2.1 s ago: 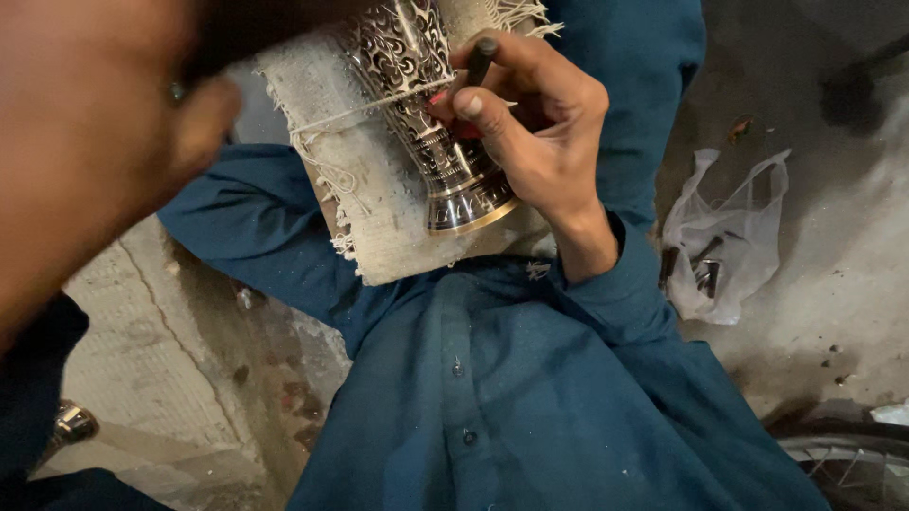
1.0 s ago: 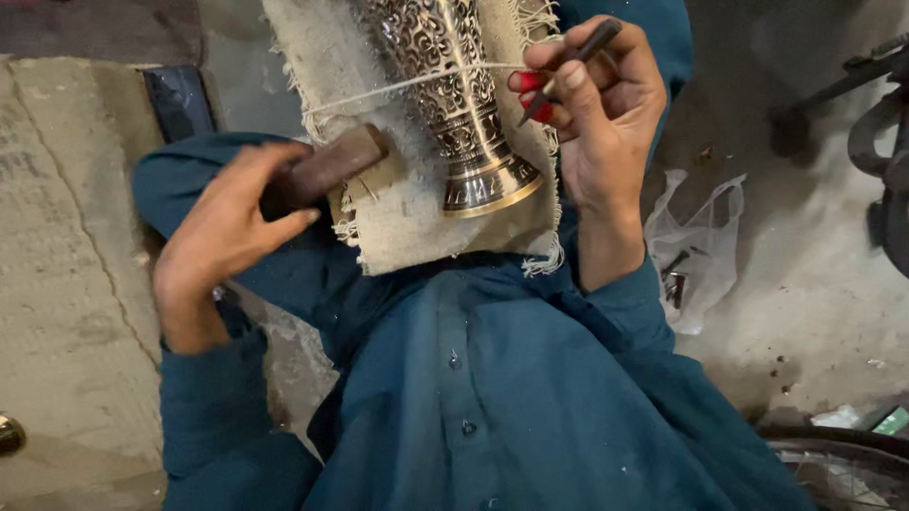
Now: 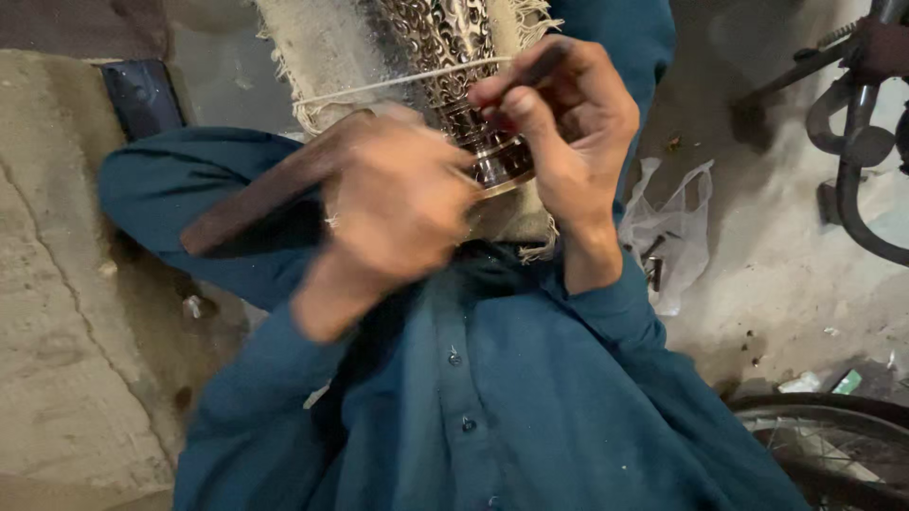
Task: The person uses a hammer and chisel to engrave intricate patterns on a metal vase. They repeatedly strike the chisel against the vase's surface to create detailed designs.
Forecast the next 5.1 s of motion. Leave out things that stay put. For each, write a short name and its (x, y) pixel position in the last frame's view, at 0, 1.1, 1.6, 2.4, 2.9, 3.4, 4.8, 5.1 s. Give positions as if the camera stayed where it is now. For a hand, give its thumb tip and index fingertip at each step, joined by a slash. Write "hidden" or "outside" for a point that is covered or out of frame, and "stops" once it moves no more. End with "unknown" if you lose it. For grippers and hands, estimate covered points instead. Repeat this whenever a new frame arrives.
dark wooden mallet stick: (277, 186) (375, 69) (372, 72) (384, 58) (315, 55) (374, 47) (313, 47) (361, 42)
small steel chisel: (523, 78) (511, 74) hidden hidden (516, 62) (512, 65) (504, 75) (499, 78)
left hand: (459, 195)/(457, 190) (296, 110)/(301, 31) (273, 97)/(292, 53) (246, 134)/(233, 80) (271, 104)/(253, 47) (279, 115)/(254, 59) (238, 97)/(240, 48) (239, 76)/(235, 51)
right hand: (516, 87)/(529, 63) (489, 83)/(512, 53) (489, 84)/(505, 48) (487, 84)/(498, 50) (498, 76)/(512, 42) (507, 77)/(526, 38) (485, 90)/(505, 48) (484, 88)/(502, 43)

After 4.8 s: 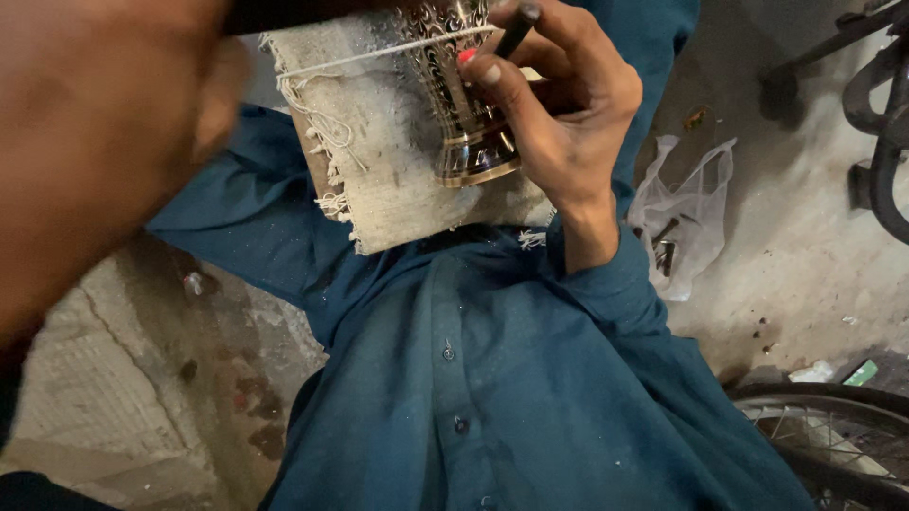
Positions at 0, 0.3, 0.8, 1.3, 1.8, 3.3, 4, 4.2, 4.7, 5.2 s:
dark wooden mallet stick: (298, 11) (350, 5) outside outside (283, 9) outside outside outside outside (214, 45)
small steel chisel: (507, 43) (502, 46) (496, 50) (501, 41) (496, 35) (489, 45) (477, 37) (479, 36) (493, 22) (508, 66)
left hand: (220, 68)/(221, 12) (217, 44)/(214, 16) (203, 19)/(197, 1) (197, 26)/(177, 1) (217, 78)/(180, 27) outside outside (199, 1)/outside outside (213, 130)/(171, 38)
right hand: (487, 60)/(509, 11) (485, 57)/(504, 6) (483, 57)/(500, 17) (482, 55)/(499, 10) (494, 51)/outside (475, 65)/(487, 4) (468, 59)/(471, 4) (468, 61)/(471, 4) (494, 29)/outside (465, 116)/(495, 68)

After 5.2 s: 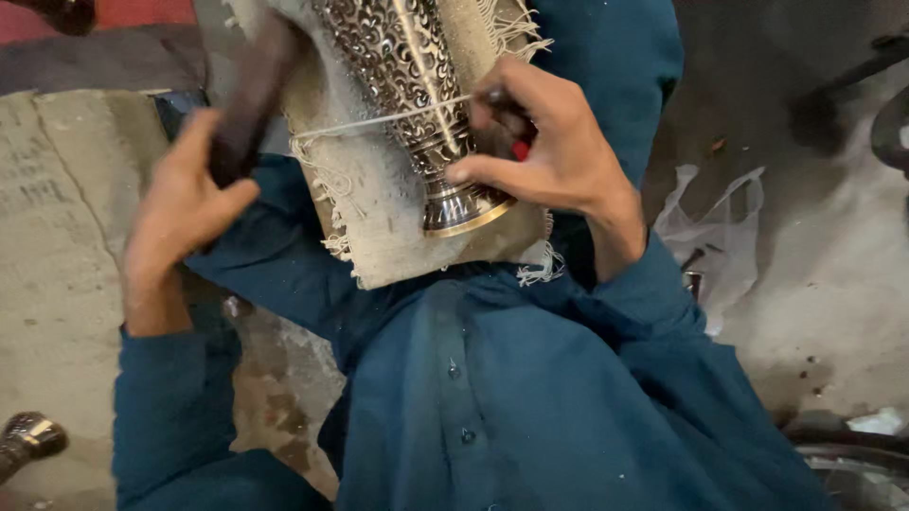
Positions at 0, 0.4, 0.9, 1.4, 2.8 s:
dark wooden mallet stick: (251, 102) (258, 144) (258, 144) (258, 144) (306, 123)
small steel chisel: (506, 114) (529, 84) (557, 49) hidden (493, 79)
engraved metal vase: (416, 97) (416, 97) (442, 80) (440, 84) (469, 122)
white string: (391, 116) (391, 116) (414, 96) (426, 83) (416, 92)
left hand: (250, 173)/(217, 98) (428, 254)/(422, 231) (567, 201)/(564, 178) (529, 218)/(530, 219) (306, 176)/(241, 104)
right hand: (467, 160)/(494, 116) (460, 134)/(486, 106) (514, 55)/(517, 55) (565, 37)/(575, 18) (484, 91)/(488, 54)

